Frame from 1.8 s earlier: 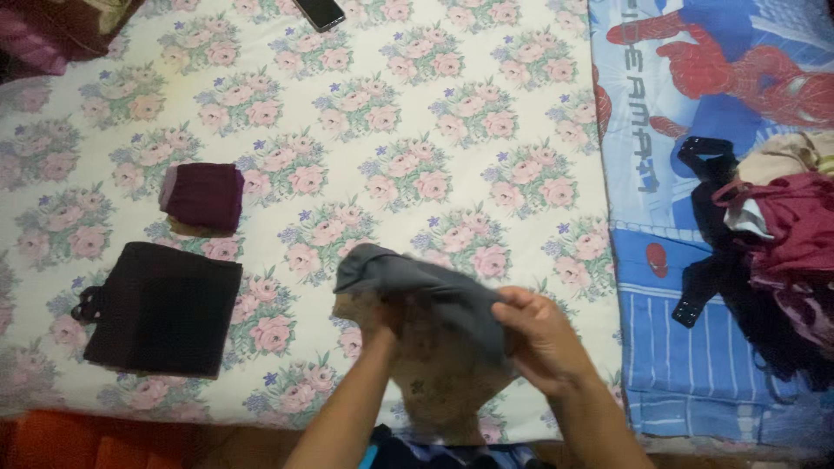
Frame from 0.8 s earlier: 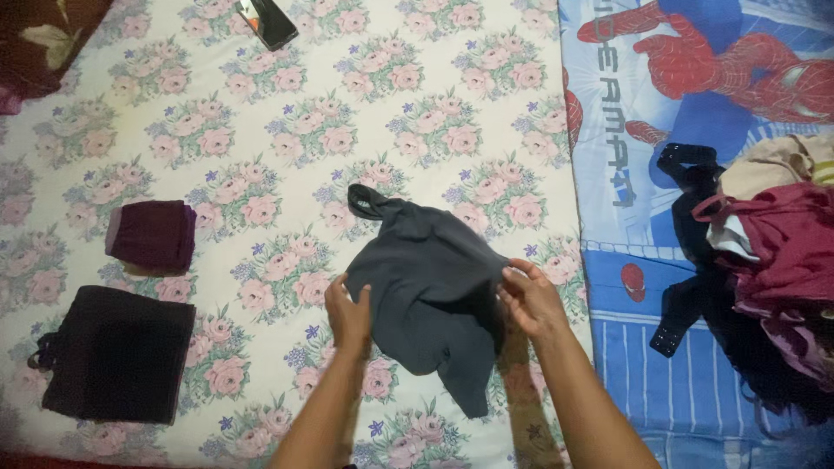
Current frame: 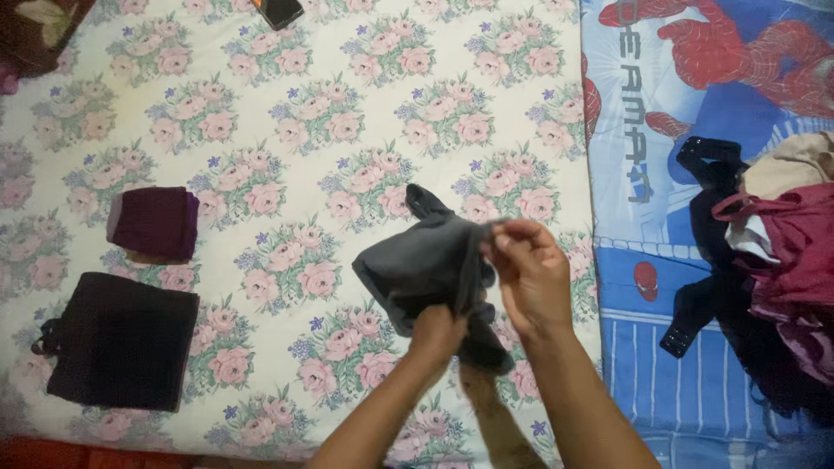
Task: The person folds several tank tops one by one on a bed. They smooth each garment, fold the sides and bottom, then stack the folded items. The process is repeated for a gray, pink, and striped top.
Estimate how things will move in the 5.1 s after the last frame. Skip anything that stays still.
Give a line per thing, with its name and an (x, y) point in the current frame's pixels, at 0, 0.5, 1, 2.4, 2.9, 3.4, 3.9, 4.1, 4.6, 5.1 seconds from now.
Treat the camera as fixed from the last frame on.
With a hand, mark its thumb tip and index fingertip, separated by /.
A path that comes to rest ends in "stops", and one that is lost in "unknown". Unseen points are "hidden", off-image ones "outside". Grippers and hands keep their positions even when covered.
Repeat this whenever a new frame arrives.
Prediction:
gray tank top: (424, 267) (436, 255) (426, 261) (444, 298) (443, 277) (446, 279) (370, 278) (415, 284) (411, 285) (444, 298)
left hand: (468, 313)/(458, 319) (460, 302)/(448, 274) (451, 308)/(450, 294) (298, 257)/(316, 258) (429, 280)/(416, 270) (429, 279)/(427, 279) (343, 255)/(345, 247) (387, 274)/(399, 271) (381, 290)/(381, 295) (410, 298)/(411, 292)
right hand: (506, 242)/(513, 229) (477, 311)/(476, 308) (469, 310)/(463, 300) (597, 258)/(593, 259) (463, 281)/(473, 270) (458, 287)/(461, 286) (493, 271)/(488, 275) (438, 282)/(442, 267) (447, 272)/(438, 266) (520, 252)/(514, 244)

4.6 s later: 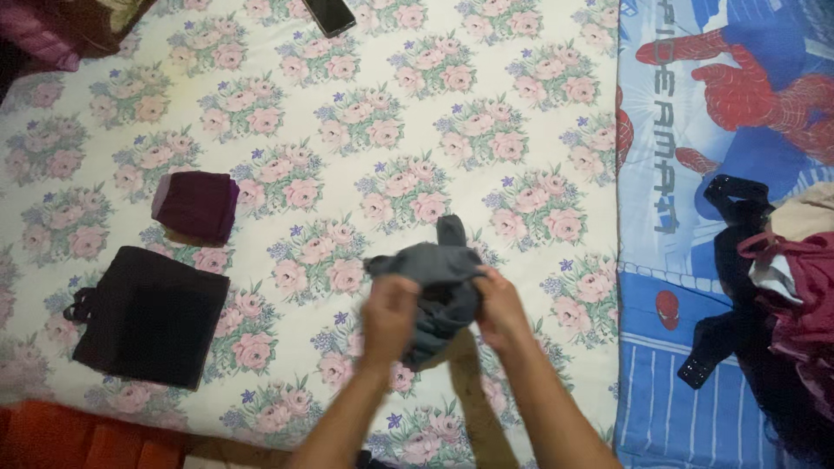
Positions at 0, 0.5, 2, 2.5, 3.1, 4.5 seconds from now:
gray tank top: (437, 289) (467, 305) (453, 297) (454, 317) (439, 337) (427, 263)
left hand: (408, 291)/(406, 297) (433, 302)/(433, 297) (467, 327)/(465, 316) (436, 312)/(445, 304) (249, 241)/(297, 222) (386, 146)/(366, 107)
right hand: (472, 280)/(464, 273) (546, 267)/(540, 259) (480, 315)/(472, 319) (483, 306)/(480, 300) (734, 244)/(739, 207) (566, 168)/(563, 157)

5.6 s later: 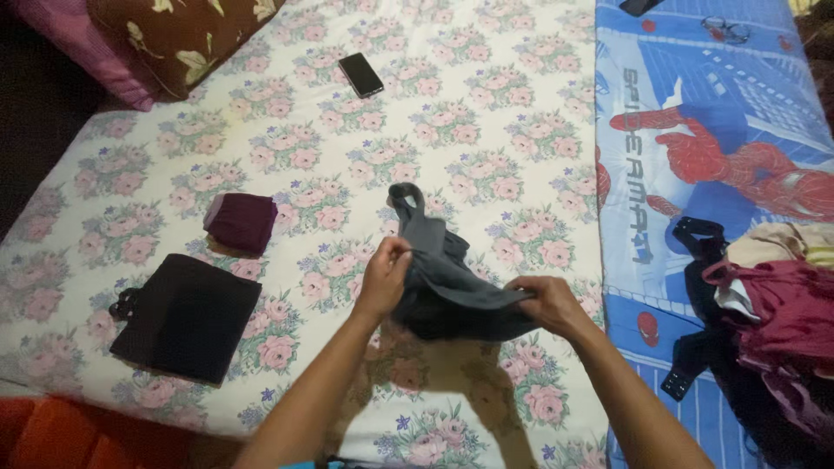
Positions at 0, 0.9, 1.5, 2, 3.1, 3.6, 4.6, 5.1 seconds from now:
gray tank top: (450, 289) (516, 250) (475, 245) (490, 205) (465, 161) (473, 176) (461, 133) (449, 271)
left hand: (410, 254)/(408, 250) (462, 224)/(432, 169) (365, 196)/(373, 187) (358, 163)/(371, 149) (251, 47)/(249, 42) (227, 45)/(250, 37) (240, 75)/(244, 34) (323, 344)/(343, 327)
right hand: (517, 305)/(509, 296) (618, 155)/(606, 146) (664, 214)/(656, 208) (699, 130)/(681, 123) (769, 56)/(751, 39) (801, 64)/(794, 42) (796, 89)/(795, 74) (577, 369)/(566, 359)

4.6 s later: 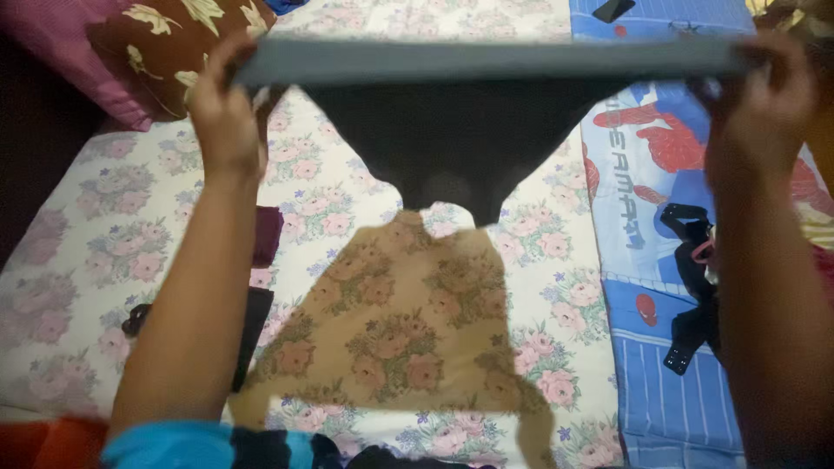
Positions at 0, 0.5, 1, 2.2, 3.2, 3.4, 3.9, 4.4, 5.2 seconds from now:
gray tank top: (456, 124) (448, 267) (442, 288) (439, 278) (446, 269) (451, 216) (454, 142) (449, 247) (449, 278)
left hand: (251, 80)/(255, 42) (329, 345)/(347, 328) (342, 357)/(334, 351) (378, 223)/(381, 212) (353, 217)/(361, 220) (340, 183)/(338, 177) (345, 130)/(349, 130) (356, 288)/(361, 287) (399, 249)/(393, 243)
right hand: (746, 70)/(744, 57) (576, 354)/(566, 346) (543, 380)/(539, 370) (499, 227)/(506, 223) (544, 223)/(539, 225) (575, 177)/(579, 165) (576, 145)/(574, 142) (547, 299)/(544, 296) (456, 248)/(456, 251)

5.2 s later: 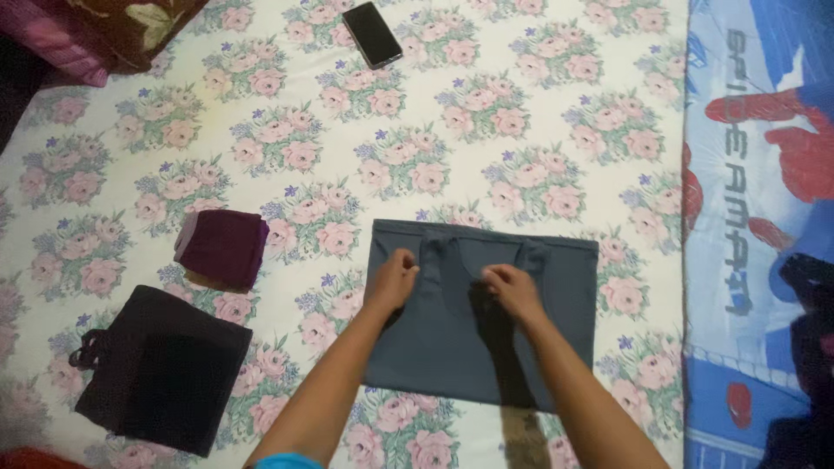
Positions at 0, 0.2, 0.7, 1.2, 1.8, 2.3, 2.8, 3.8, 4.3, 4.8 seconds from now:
left hand: (417, 268)/(410, 259) (426, 248)/(421, 232) (421, 242)/(418, 223) (427, 345)/(423, 305) (496, 374)/(496, 331) (494, 320)/(493, 275) (423, 257)/(420, 235) (407, 329)/(397, 295) (405, 362)/(402, 328) (377, 367)/(361, 364)
right hand: (488, 274)/(486, 273) (458, 241)/(454, 253) (450, 238)/(456, 231) (442, 370)/(446, 334) (487, 359)/(495, 322) (508, 292)/(523, 258) (494, 277)/(508, 242) (436, 260)/(439, 229) (459, 367)/(466, 330) (585, 407)/(583, 385)

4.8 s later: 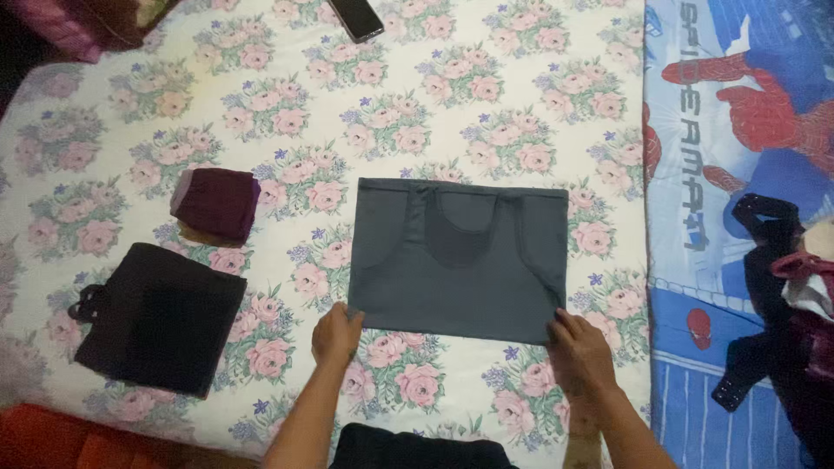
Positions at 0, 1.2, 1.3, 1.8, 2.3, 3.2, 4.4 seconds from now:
gray tank top: (457, 262) (513, 280) (508, 279) (489, 199) (472, 291) stops
left hand: (361, 316)/(346, 315) (454, 260)/(442, 249) (450, 231)/(447, 218) (428, 256)/(434, 251) (427, 370)/(429, 361) (434, 289)/(429, 246) (420, 334)/(441, 317)
right hand: (557, 344)/(555, 324) (607, 209)/(610, 200) (591, 201)/(597, 183) (549, 261)/(550, 261) (533, 364)/(524, 343) (490, 266)/(502, 231) (537, 336)/(498, 300)

